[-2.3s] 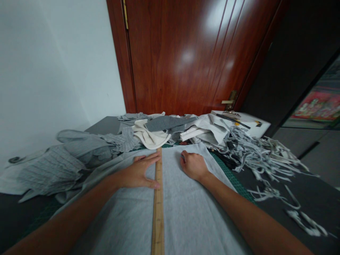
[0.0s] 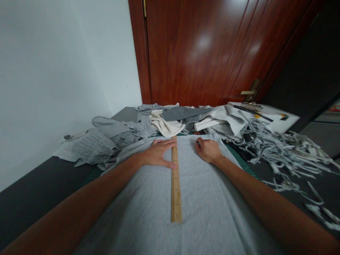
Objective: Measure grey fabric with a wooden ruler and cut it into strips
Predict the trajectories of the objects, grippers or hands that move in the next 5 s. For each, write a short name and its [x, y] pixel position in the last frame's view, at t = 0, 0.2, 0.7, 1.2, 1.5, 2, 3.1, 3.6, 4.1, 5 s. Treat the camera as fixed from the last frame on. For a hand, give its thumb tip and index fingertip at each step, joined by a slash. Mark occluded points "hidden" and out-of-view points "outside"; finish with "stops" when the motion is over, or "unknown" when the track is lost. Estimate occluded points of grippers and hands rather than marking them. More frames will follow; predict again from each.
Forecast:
large grey fabric sheet: [187, 194] [187, 195] [187, 194] [185, 190] [185, 186] stops
right hand: [196, 144]/[198, 143] [200, 139]/[204, 137] [205, 142]/[209, 141] [196, 141]/[198, 137] [189, 147]/[191, 146] stops

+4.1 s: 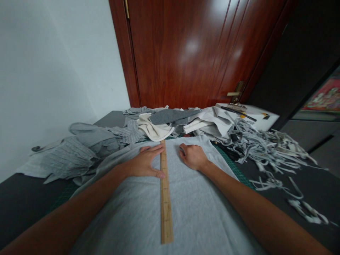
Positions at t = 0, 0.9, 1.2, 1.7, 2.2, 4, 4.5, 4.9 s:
wooden ruler: [165, 189] [164, 184] [164, 184] [163, 184] [164, 182] stops
right hand: [180, 151]/[181, 150] [180, 152]/[180, 151] [180, 152]/[180, 151] [180, 152]/[179, 150] [162, 138]/[162, 137] unknown

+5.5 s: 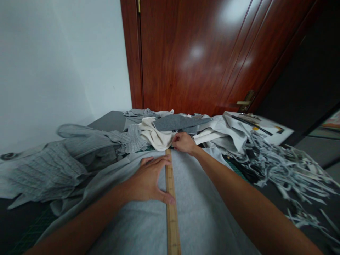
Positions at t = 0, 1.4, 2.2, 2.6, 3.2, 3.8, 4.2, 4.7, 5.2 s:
wooden ruler: [171, 205] [172, 208] [172, 208] [172, 209] [172, 211] [173, 212] [173, 214] [174, 220] [174, 221]
right hand: [168, 145]/[169, 143] [167, 152]/[168, 148] [168, 149]/[170, 145] [167, 154]/[169, 151] [177, 169]/[175, 169] [172, 165]/[174, 166] [178, 184]/[176, 184] [181, 208]/[180, 209] [192, 247]/[189, 250]

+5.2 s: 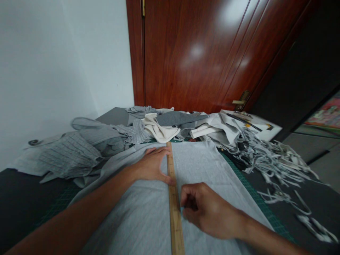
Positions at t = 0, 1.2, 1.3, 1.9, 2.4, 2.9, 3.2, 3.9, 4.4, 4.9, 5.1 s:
wooden ruler: [174, 197] [173, 197] [173, 197] [173, 195] [172, 193] [173, 195] [173, 196] [173, 192] [173, 187] [173, 188] [173, 191]
large grey fabric sheet: [165, 205] [165, 205] [165, 205] [165, 205] [165, 205] [165, 205] [165, 205] [185, 201] [185, 195] stops
blue tailor's chalk: [183, 215] [187, 247] [186, 243] [189, 179] [187, 190] [189, 180] [187, 157] [182, 155] [183, 152] [176, 149] [176, 149]
left hand: [173, 186]/[173, 155] [174, 186]/[173, 155] [174, 187]/[173, 155] [173, 185]/[173, 155] [171, 186]/[172, 154] [172, 186]/[172, 154] [173, 185]/[173, 154] [173, 182]/[172, 154] stops
right hand: [188, 211]/[185, 211] [195, 241]/[189, 238] [196, 243]/[188, 238] [188, 181]/[189, 183] [187, 189]/[189, 196] [188, 177]/[188, 177] [186, 159]/[185, 160] [183, 158]/[179, 157] [184, 154]/[180, 152] [176, 150]/[174, 151] [177, 151]/[173, 151]

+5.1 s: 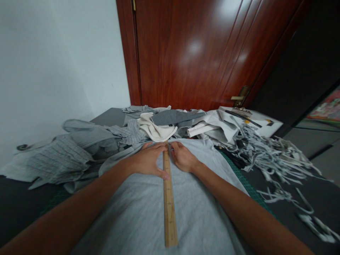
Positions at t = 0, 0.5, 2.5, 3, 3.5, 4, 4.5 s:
wooden ruler: [168, 193] [169, 206] [171, 219] stops
large grey fabric sheet: [180, 197] [183, 207] [188, 235] stops
blue tailor's chalk: [172, 149] [171, 149] [173, 147] [173, 147] [173, 148] [175, 147] [177, 186]
left hand: [168, 181]/[172, 152] [170, 193]/[172, 160] [174, 224]/[172, 175] stops
right hand: [173, 151]/[169, 152] [166, 154]/[165, 148] [166, 153]/[166, 146] unknown

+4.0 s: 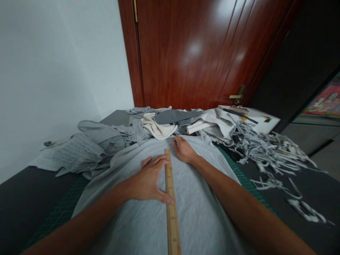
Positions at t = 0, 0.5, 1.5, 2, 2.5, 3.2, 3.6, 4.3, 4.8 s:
blue tailor's chalk: [175, 143] [175, 173] [178, 174] [177, 178] [177, 177] [176, 178] [177, 180] hidden hidden
right hand: [168, 145]/[169, 139] [172, 174]/[175, 171] [176, 176]/[176, 173] [176, 180]/[177, 178] [177, 180]/[177, 178] [175, 180]/[177, 177] [176, 182]/[178, 179] [178, 178]/[175, 178] [178, 192]/[177, 193]

